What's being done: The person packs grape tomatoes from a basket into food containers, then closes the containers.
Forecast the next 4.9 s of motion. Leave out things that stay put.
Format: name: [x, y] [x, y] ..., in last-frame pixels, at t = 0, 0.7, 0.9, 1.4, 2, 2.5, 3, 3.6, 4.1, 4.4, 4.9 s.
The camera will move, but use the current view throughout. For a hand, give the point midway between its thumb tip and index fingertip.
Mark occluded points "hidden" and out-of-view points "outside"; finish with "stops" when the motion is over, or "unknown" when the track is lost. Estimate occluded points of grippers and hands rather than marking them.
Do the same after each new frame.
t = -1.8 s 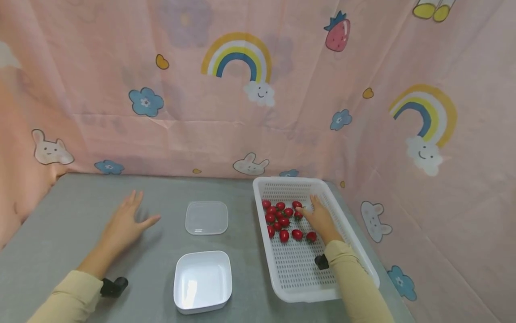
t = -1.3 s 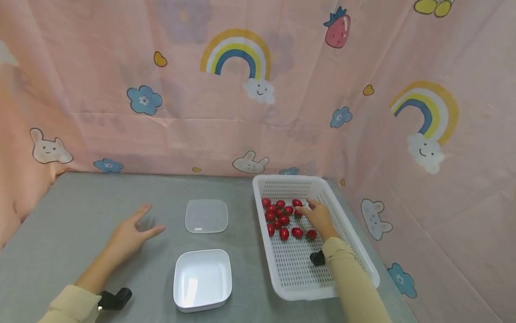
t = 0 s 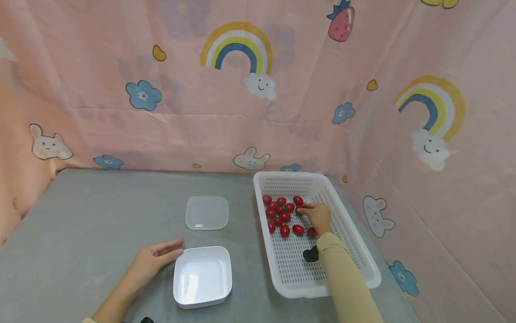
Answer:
red grape tomato: [299, 210] [299, 209] [299, 209] [299, 207] [296, 200] [288, 195] [272, 194] [245, 202] [218, 219] [208, 229] [195, 256]
right hand: [308, 206] [306, 205] [306, 206] [307, 205] [304, 198] [298, 192] [283, 192] [256, 200] [231, 215] [219, 225] [203, 252]

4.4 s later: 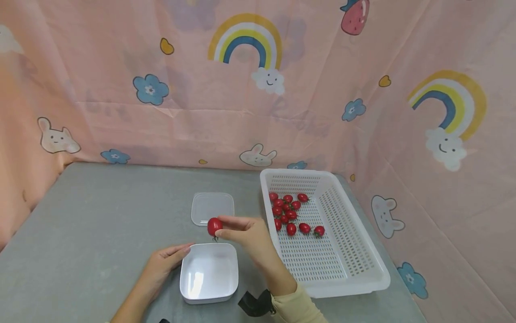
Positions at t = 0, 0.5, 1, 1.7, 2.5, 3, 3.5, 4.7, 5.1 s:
red grape tomato: [214, 227] [201, 253] [197, 263] [195, 264] [191, 267] stops
right hand: [225, 223] [209, 250] [205, 262] [204, 265] [205, 255] [253, 201] [298, 174] [313, 186] [311, 190]

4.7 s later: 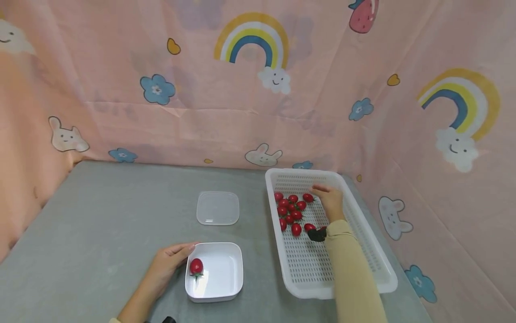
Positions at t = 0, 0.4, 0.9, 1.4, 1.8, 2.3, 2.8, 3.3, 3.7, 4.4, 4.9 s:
red grape tomato: [308, 197] [308, 197] [305, 197] [303, 191] [302, 184] [289, 183] [270, 189] [246, 203] [232, 216] [213, 245] [209, 255]
right hand: [319, 186] [317, 190] [313, 194] [311, 189] [312, 183] [300, 181] [280, 186] [256, 201] [243, 214] [221, 243] [215, 254]

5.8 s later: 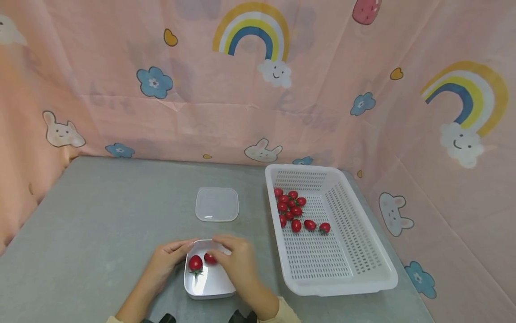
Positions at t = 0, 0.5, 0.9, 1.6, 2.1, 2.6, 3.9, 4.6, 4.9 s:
red grape tomato: [301, 202] [301, 202] [301, 202] [301, 202] [301, 202] [301, 202] [260, 191] [222, 227] [210, 241]
right hand: [219, 242] [281, 189] [309, 178] [315, 190] [313, 194] [308, 197] [268, 187] [230, 222] [218, 235]

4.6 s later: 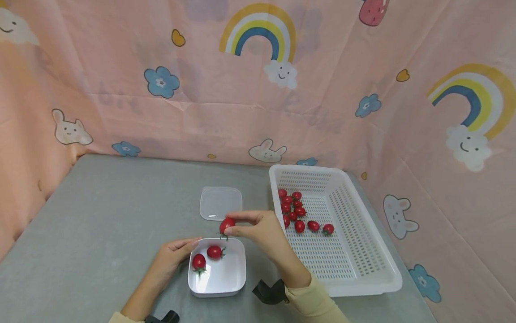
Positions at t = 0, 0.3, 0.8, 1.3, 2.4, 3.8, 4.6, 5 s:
red grape tomato: [227, 226] [216, 240] [210, 251] [209, 257] [217, 286] stops
right hand: [235, 221] [223, 234] [216, 248] [213, 256] [222, 231] [313, 177] [307, 191] [304, 193]

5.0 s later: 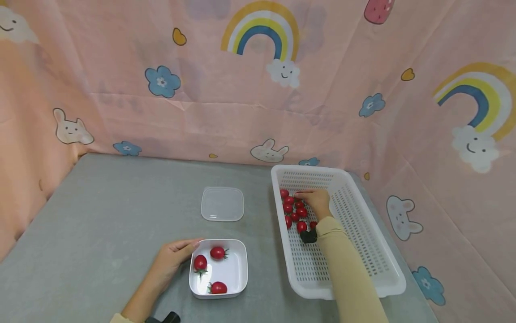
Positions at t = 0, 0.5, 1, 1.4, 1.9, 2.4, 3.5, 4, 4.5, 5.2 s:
red grape tomato: [298, 196] [301, 182] [288, 179] [263, 190] [242, 210] [229, 239] [211, 258] [224, 267] stops
right hand: [306, 193] [309, 179] [295, 175] [272, 187] [250, 206] [236, 234] [216, 258] [220, 244] [274, 187] [302, 173]

